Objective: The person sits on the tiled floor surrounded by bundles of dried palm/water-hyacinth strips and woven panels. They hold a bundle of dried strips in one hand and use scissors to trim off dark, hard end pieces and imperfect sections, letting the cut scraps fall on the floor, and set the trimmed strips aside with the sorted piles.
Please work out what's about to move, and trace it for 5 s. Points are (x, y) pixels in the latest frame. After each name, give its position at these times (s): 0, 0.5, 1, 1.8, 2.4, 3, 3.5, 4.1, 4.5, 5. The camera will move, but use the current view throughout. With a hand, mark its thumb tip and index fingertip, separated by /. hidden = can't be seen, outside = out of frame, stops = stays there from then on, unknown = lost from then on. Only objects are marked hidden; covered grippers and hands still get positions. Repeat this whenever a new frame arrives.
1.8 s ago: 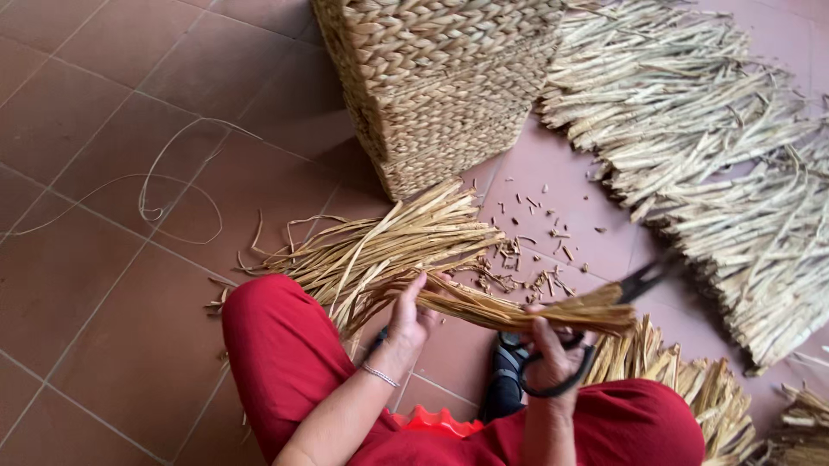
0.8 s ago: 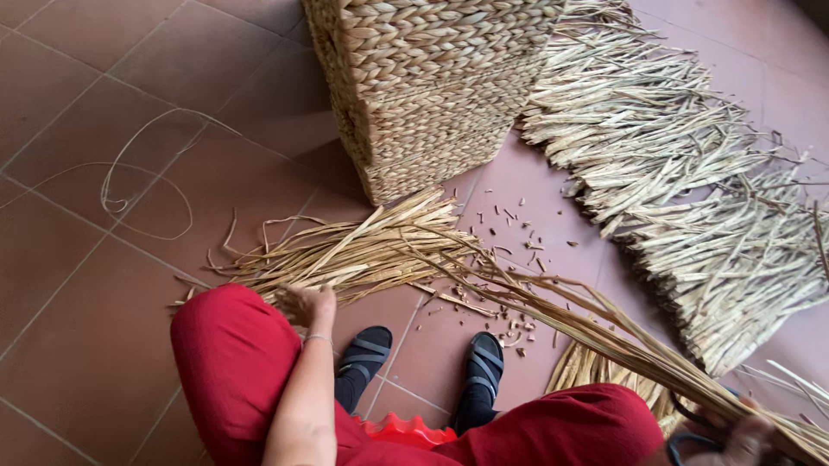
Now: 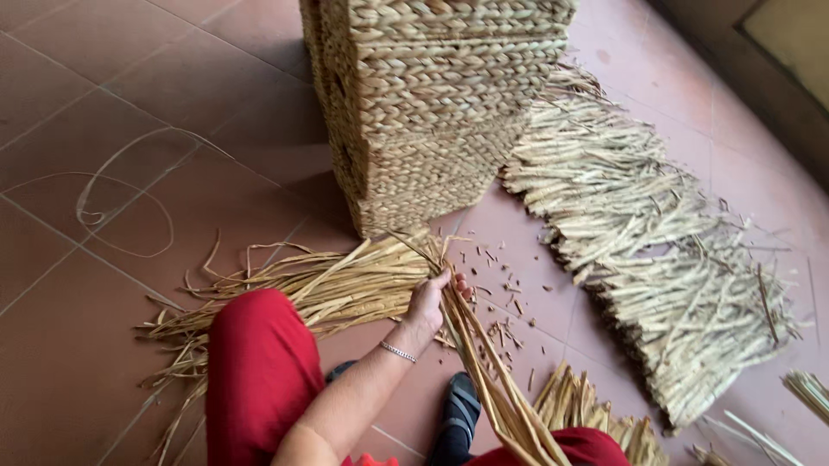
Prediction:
black-handled scissors: (531, 425) (459, 400) (470, 391) (486, 376) (497, 381) (512, 386) (516, 395) (501, 388) (506, 394) (486, 383)
bundle of dried strips: (490, 375) (435, 313) (392, 315) (392, 337) (393, 343) (389, 351) (373, 318) (374, 316) stops
left hand: (450, 266)/(462, 275) (416, 190)/(426, 199) (452, 258)/(461, 252) (452, 319)/(448, 330) (456, 309)/(451, 340) (447, 349)/(445, 355) (425, 272)/(420, 282) (421, 293)/(426, 295) (414, 264)/(418, 265) (404, 262)/(405, 267)
right hand: (622, 444)/(630, 425) (571, 421)/(569, 394) unknown

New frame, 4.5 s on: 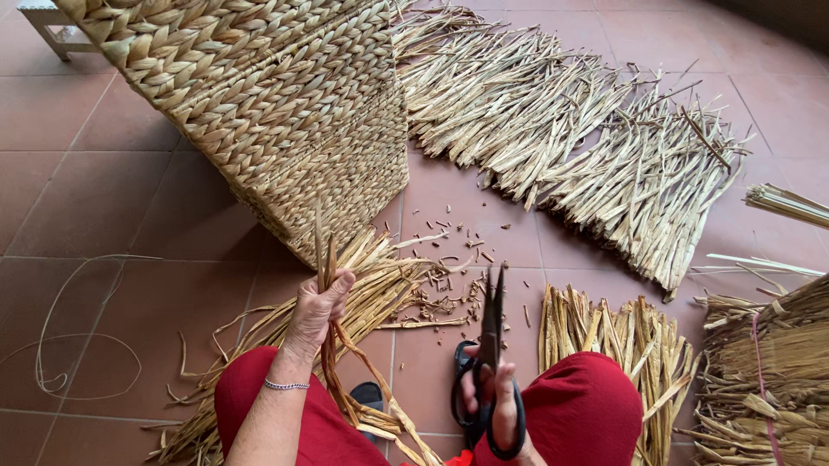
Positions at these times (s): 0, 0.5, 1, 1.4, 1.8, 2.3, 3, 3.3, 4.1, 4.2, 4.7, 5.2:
black-handled scissors: (490, 349) (472, 347) (473, 353) (441, 352) (463, 353) (459, 323) (591, 262) outside outside outside outside outside
bundle of dried strips: (330, 339) (332, 340) (335, 337) (339, 339) (336, 343) (410, 349) (521, 274) (746, 366) (590, 462) hidden hidden hidden
left hand: (350, 278)/(356, 276) (340, 281)/(345, 284) (335, 274)/(335, 287) (334, 276)/(325, 298) (336, 279)/(335, 293) (406, 318)/(446, 295) (368, 287)/(366, 249) (376, 284)/(382, 263) (396, 288)/(399, 277) (396, 294)/(397, 280) (382, 317)/(384, 305) (360, 344)/(364, 327)
right hand: (512, 364)/(467, 349) (493, 352)/(453, 346) (492, 355)/(454, 360) (463, 352)/(426, 362) (476, 348)/(446, 356) (432, 342)/(449, 316) (546, 269)/(565, 260) (770, 390)/(822, 390) outside outside outside outside

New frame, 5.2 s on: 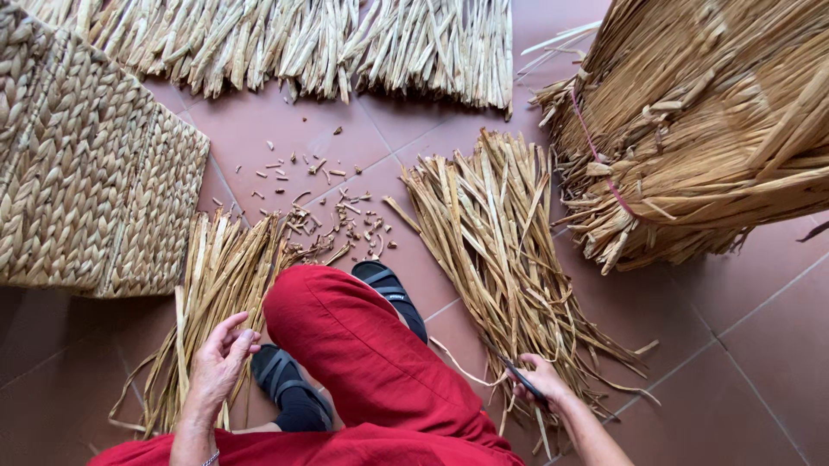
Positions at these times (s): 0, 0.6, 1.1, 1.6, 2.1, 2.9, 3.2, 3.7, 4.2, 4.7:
black-handled scissors: (516, 371) (526, 378) (456, 265) (333, 260) (336, 259) (323, 266) (288, 264) (286, 258) (299, 240) (292, 250)
bundle of dried strips: hidden hidden hidden hidden (248, 313) (204, 316) (239, 290) (254, 273) (270, 269) (264, 285)
left hand: (249, 334)/(247, 315) (252, 310)/(248, 294) (222, 309)/(225, 307) (281, 322)/(246, 309) (255, 312)/(252, 305) (213, 308)/(209, 305) (248, 303)/(244, 296) (274, 315)/(259, 299) (265, 325)/(266, 319) (283, 340)/(262, 314)
right hand: (504, 370)/(515, 356) (523, 367)/(516, 328) (462, 284)/(418, 271) (323, 269)/(316, 260) (330, 279)/(325, 271) (304, 286)/(311, 267) (261, 279)/(277, 258) (259, 288)/(264, 270) (274, 275)/(280, 257) (264, 288)/(273, 278)

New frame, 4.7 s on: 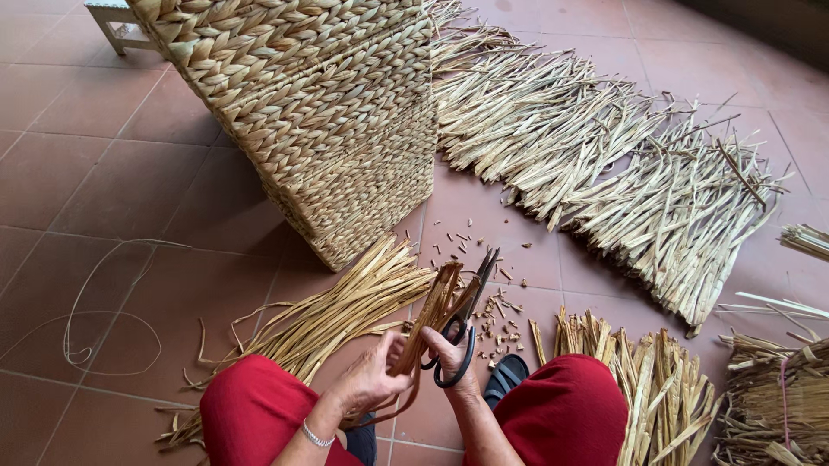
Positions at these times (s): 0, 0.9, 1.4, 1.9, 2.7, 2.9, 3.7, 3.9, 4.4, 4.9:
black-handled scissors: (464, 317) (491, 315) (467, 328) (449, 339) (450, 339) (453, 340) (442, 343) (445, 339) (454, 339) (433, 347)
bundle of dried strips: (425, 326) (414, 329) (412, 333) (386, 324) stops
left hand: (408, 380)/(405, 346) (412, 354)/(415, 332) (424, 354)/(419, 331) (400, 328)/(400, 327) (404, 333)/(403, 335) (406, 333)/(406, 331) (406, 336)/(402, 328) (409, 339)/(405, 330) (397, 325)/(399, 321) (391, 318)/(397, 322)
right hand: (425, 328)/(432, 326) (472, 331)/(489, 304) (458, 351)/(478, 317) (455, 347)/(441, 343) (458, 350)/(445, 344) (462, 347)/(444, 350) (453, 352)/(438, 344) (453, 351)/(441, 345) (456, 353)/(440, 350) (443, 358)/(426, 355)

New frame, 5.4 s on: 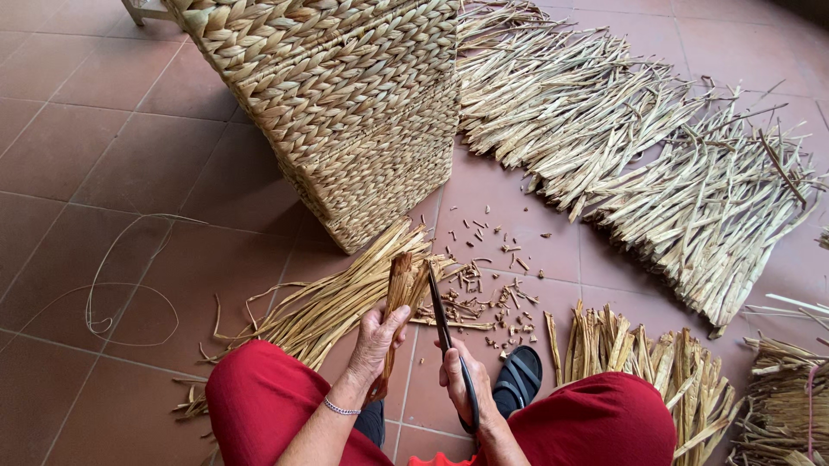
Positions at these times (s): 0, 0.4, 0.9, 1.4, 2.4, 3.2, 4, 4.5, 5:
black-handled scissors: (444, 337) (454, 332) (456, 338) (448, 339) (452, 339) (453, 334) (455, 336) (450, 335) (463, 337)
left hand: (406, 309)/(405, 314) (419, 320)/(415, 323) (407, 313)/(413, 314) (409, 315)/(405, 308) (413, 318)/(412, 306) (417, 314)/(421, 302) (411, 319)/(412, 316) stops
right hand: (454, 347)/(441, 341) (463, 343)/(449, 337) (463, 349)/(444, 343) (450, 354)/(444, 336) (441, 350)/(459, 323) (452, 349)/(457, 326) (463, 345)/(446, 333) (453, 351)/(453, 330) (466, 346)/(455, 345)

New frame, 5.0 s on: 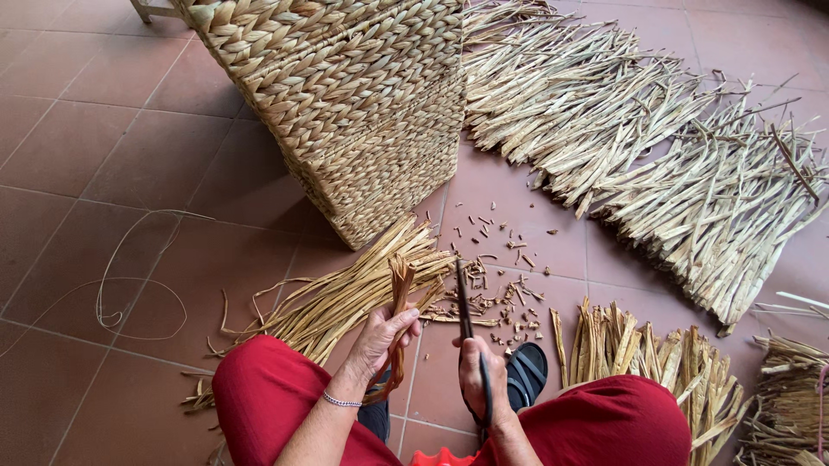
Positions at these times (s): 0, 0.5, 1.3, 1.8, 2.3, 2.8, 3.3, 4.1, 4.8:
black-handled scissors: (468, 333) (458, 337) (487, 327) (464, 331) (475, 333) (471, 336) (486, 326) (491, 324) (581, 322)
bundle of dried strips: (399, 315) (409, 308) (417, 312) (413, 315) (405, 313) (403, 311) (417, 312) (446, 345) (467, 339)
left hand: (414, 311)/(416, 313) (423, 312)/(418, 304) (423, 310)/(439, 311) (417, 312)/(427, 300) (416, 315)/(419, 309) (413, 319)/(415, 308) (414, 312)/(428, 304) (449, 337)/(458, 329) (422, 340)/(456, 345)
right hand: (470, 342)/(460, 341) (448, 353)/(463, 322) (490, 333)/(469, 325) (471, 340)/(457, 326) (471, 353)/(478, 322) (467, 357)/(478, 325) (473, 339)/(467, 330) (455, 338)/(468, 328) (544, 329)/(558, 307)

